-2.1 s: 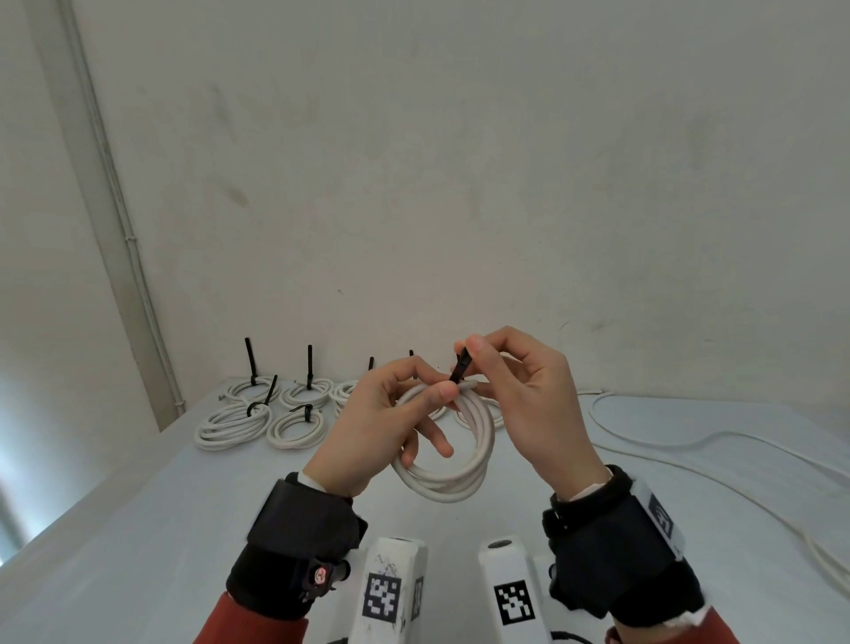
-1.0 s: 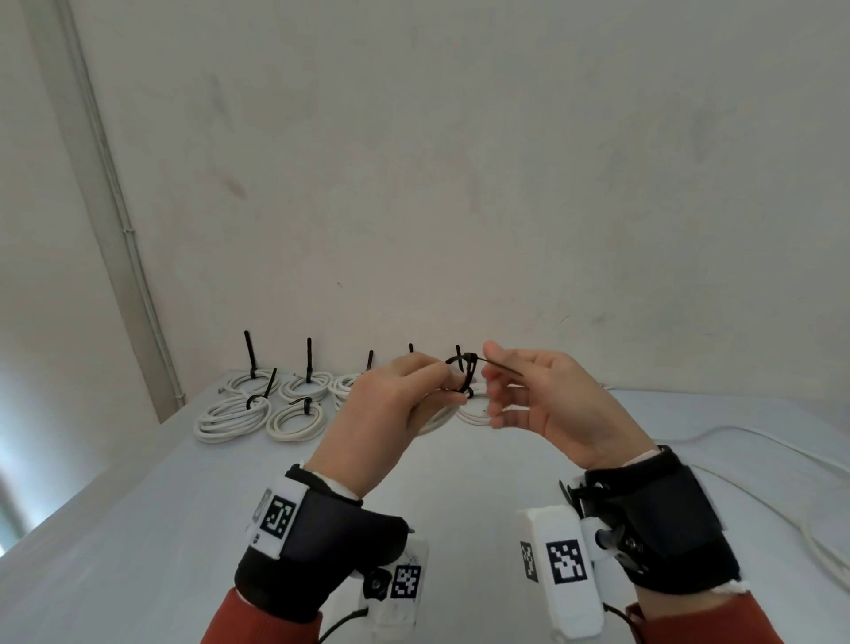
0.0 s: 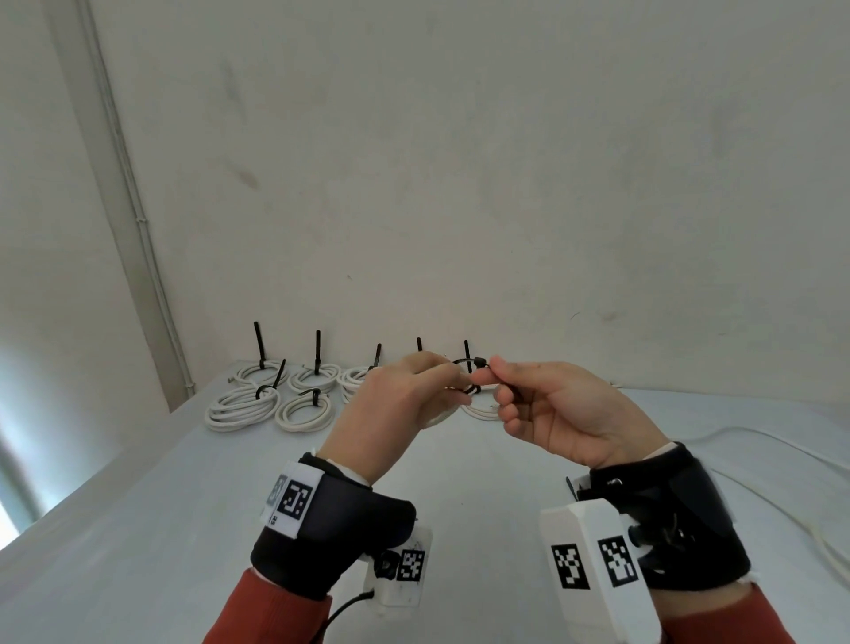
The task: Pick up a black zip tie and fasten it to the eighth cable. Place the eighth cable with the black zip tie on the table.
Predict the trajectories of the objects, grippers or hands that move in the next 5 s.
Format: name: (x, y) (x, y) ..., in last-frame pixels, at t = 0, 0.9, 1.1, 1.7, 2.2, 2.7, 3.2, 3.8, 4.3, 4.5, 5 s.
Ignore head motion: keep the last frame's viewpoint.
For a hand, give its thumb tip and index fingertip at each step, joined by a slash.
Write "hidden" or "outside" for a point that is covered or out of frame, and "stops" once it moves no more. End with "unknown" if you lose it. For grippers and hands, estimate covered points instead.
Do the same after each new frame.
white cable (eighth): (441, 405) (435, 383) (434, 378) (431, 360) (421, 363) (399, 390) (382, 426) (368, 428) stops
black zip tie (eighth cable's): (479, 365) (466, 344) (466, 342) (464, 362) (446, 360) (403, 344) (386, 389) (372, 395) stops
white cable (ninth): hidden hidden hidden hidden hidden hidden hidden hidden hidden (818, 537) (789, 509)
left hand: (468, 390)/(462, 388) (441, 352)/(429, 311) (440, 350)/(449, 330) (444, 365)/(451, 327) (428, 368)/(447, 338) (389, 352)/(397, 349) (355, 425)/(356, 422) (361, 433)/(343, 420) (563, 432)/(564, 432) (627, 457)/(626, 456) (637, 419)/(643, 377)
right hand: (486, 359)/(468, 379) (479, 364)/(447, 361) (474, 365)/(444, 362) (471, 352)/(448, 382) (454, 353)/(440, 381) (435, 372)/(431, 363) (392, 427)/(392, 423) (383, 440)/(399, 419) (663, 459)/(682, 440) (767, 534)/(805, 528) (731, 445)/(710, 453)

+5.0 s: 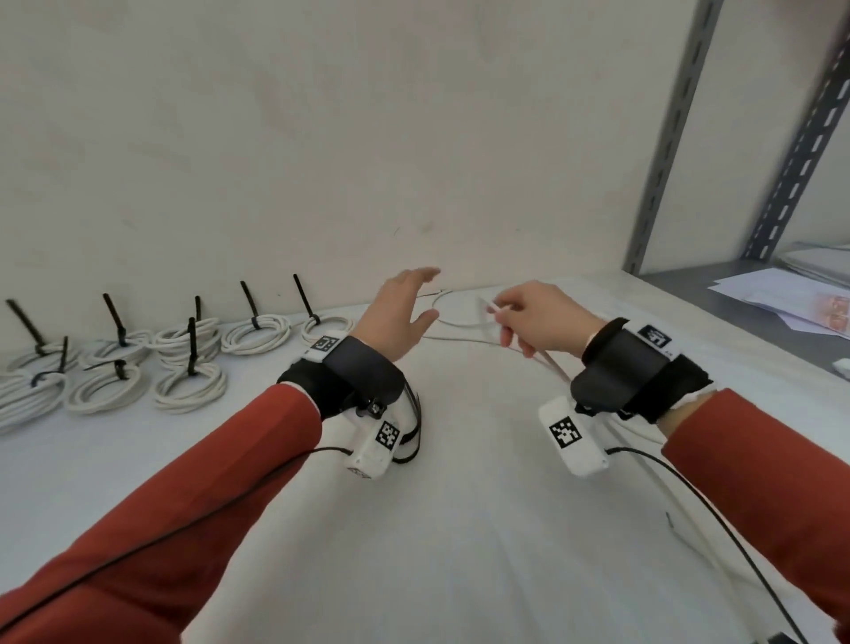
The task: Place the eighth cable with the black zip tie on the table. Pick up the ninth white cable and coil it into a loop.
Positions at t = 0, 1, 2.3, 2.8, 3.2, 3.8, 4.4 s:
white cable (ninth): (538, 348) (315, 216) (161, 73) (232, 94) (322, 258) (246, 205) (235, 19)
left hand: (435, 308)/(436, 271) (33, 181)/(67, 187) outside (101, 180)/(103, 187) (186, 306)/(206, 297) (134, 250)/(139, 243) outside/(22, 97)
right hand: (499, 310)/(488, 322) (511, 229)/(534, 260) (366, 147)/(362, 177) outside (274, 68)/(269, 90) (236, 271)/(293, 268) outside/(343, 1)

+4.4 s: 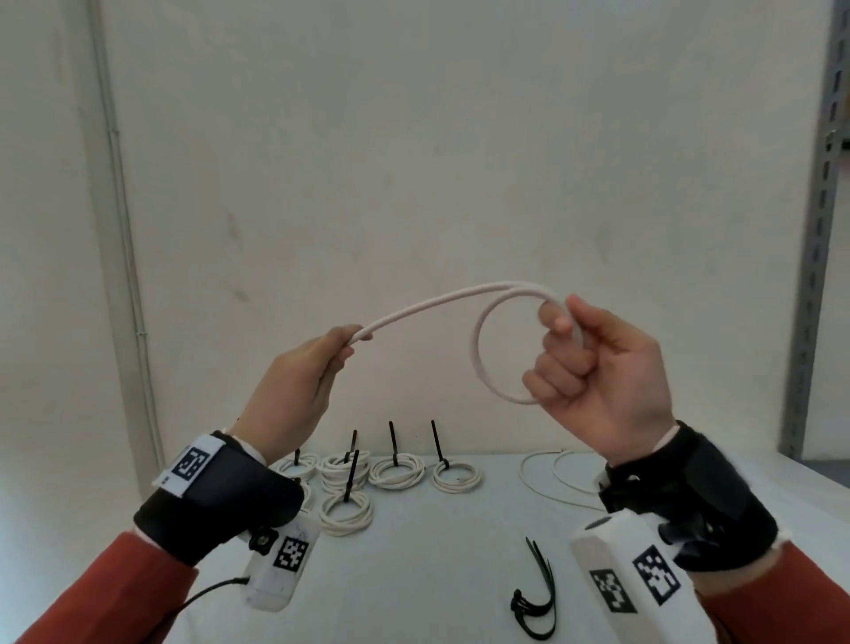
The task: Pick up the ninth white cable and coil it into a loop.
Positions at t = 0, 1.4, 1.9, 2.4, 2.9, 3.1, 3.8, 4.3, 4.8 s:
white cable (ninth): (491, 312) (441, 403) (434, 395) (446, 398) (526, 345) (532, 362) (474, 399) (439, 431) (445, 431)
left hand: (345, 349)/(367, 334) (402, 368)/(426, 374) (403, 341)/(403, 388) (419, 349)/(424, 389) (414, 441)/(410, 449) (416, 451)/(412, 446) (406, 431)/(397, 431) (409, 403)/(425, 398) (403, 394)/(438, 418)
right hand: (563, 298)/(561, 321) (465, 337)/(493, 404) (463, 337)/(447, 377) (481, 341)/(480, 377) (580, 317)/(579, 331) (581, 317)/(579, 321) (447, 406)/(450, 418) (460, 377)/(446, 463) (487, 369)/(475, 429)

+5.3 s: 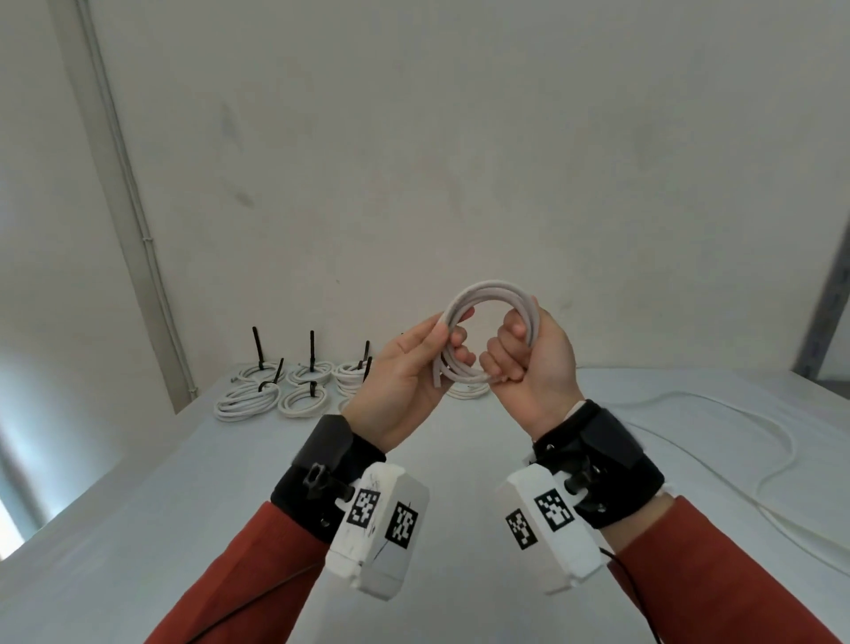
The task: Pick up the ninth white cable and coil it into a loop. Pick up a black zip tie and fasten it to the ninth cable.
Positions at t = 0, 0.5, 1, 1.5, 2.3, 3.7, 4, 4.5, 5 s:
white cable (ninth): (487, 333) (488, 375) (487, 382) (454, 408) (420, 389) (461, 402) stops
black zip tie (ninth cable's): (535, 487) (535, 487) (535, 487) (534, 494) (474, 392) (456, 335) (444, 333) stops
left hand: (444, 326)/(472, 314) (448, 343)/(469, 368) (452, 357)/(469, 376) (425, 382)/(436, 400) (392, 366)/(405, 381) (451, 347)/(448, 383) (442, 339)/(455, 375) (442, 341)/(463, 373) (442, 343)/(454, 373)
right hand: (527, 302)/(523, 334) (522, 336)/(511, 369) (523, 332)/(512, 372) (518, 469)/(529, 470) (501, 370)/(494, 382) (464, 341)/(469, 330) (465, 343)/(461, 336) (463, 339)/(458, 332) (456, 346)/(451, 322)

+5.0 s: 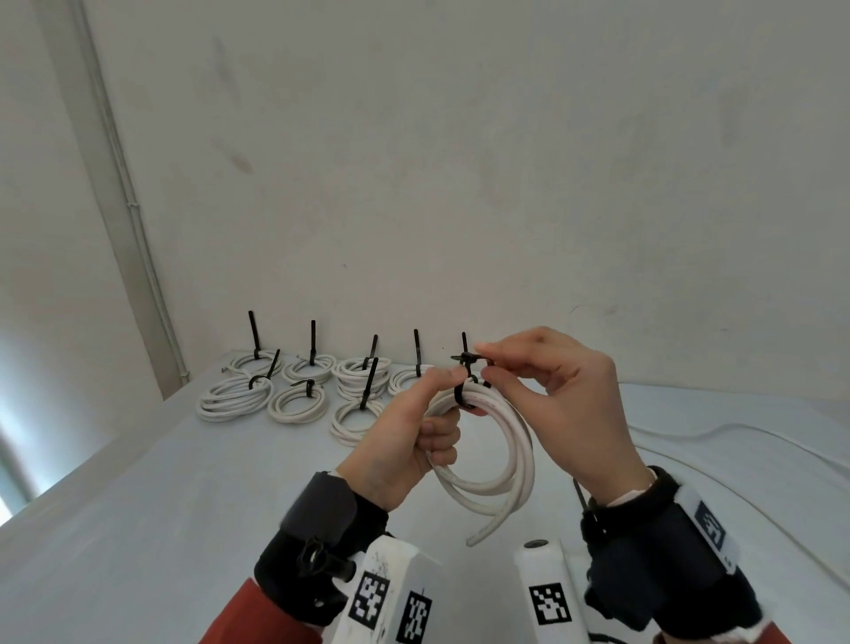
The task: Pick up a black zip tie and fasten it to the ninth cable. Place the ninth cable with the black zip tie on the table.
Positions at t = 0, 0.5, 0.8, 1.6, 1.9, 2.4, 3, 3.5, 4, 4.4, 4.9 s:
white cable (ninth): (483, 451) (448, 416) (419, 385) (392, 383) (406, 387) (426, 384) (460, 375) (444, 430) (431, 435) (420, 439) (420, 439)
black zip tie (ninth cable's): (466, 372) (445, 355) (444, 354) (401, 378) (392, 336) (366, 305) (419, 301) (420, 390) (418, 402) (447, 412) (447, 412)
left hand: (467, 370)/(480, 410) (454, 362)/(437, 391) (451, 366)/(438, 359) (398, 347)/(402, 347) (393, 334)/(401, 358) (394, 327)/(402, 342) (410, 351)/(434, 362) (408, 428)/(418, 425) (408, 424)/(403, 418) (523, 417)/(523, 419) (712, 477)/(721, 428)
right hand: (484, 371)/(481, 342) (490, 362)/(502, 344) (473, 360)/(459, 394) (415, 417)/(415, 441) (452, 369)/(451, 357) (454, 427)/(459, 359) (487, 390)/(491, 364) (463, 440)/(465, 424) (449, 433)/(456, 433) (676, 480)/(691, 462) (804, 521)/(790, 515)

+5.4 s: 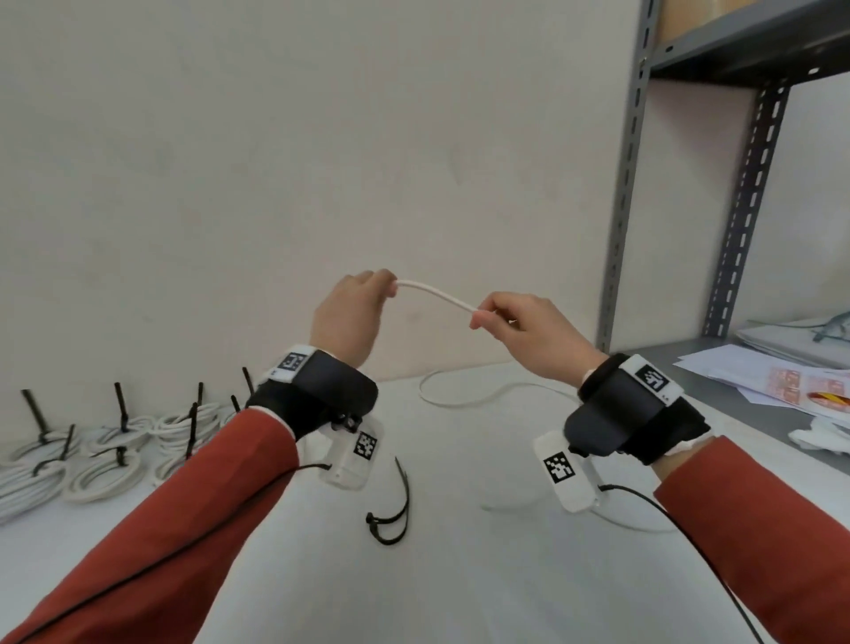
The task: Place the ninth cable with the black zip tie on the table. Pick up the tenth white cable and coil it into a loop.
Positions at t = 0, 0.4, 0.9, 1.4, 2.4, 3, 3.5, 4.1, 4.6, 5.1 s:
white cable (tenth): (438, 293) (348, 248) (304, 245) (332, 317) (314, 439) (270, 272) (327, 182) (281, 281) (208, 310) (313, 228)
left hand: (378, 289)/(386, 289) (184, 231)/(195, 244) (118, 322)/(150, 295) (186, 421)/(216, 405) (169, 467)/(197, 463) (156, 309)/(188, 318) (223, 371)/(247, 326) (232, 402)/(243, 385) (177, 308)/(191, 302) (166, 266)/(201, 246)
right hand: (475, 311)/(475, 330) (486, 297)/(493, 332) (476, 243)/(444, 221) (460, 199)/(437, 186) (334, 363)/(334, 370) (347, 239)/(356, 308) (443, 147)/(423, 153) (230, 271)/(226, 293) (211, 294)/(260, 365) (362, 174)/(384, 235)

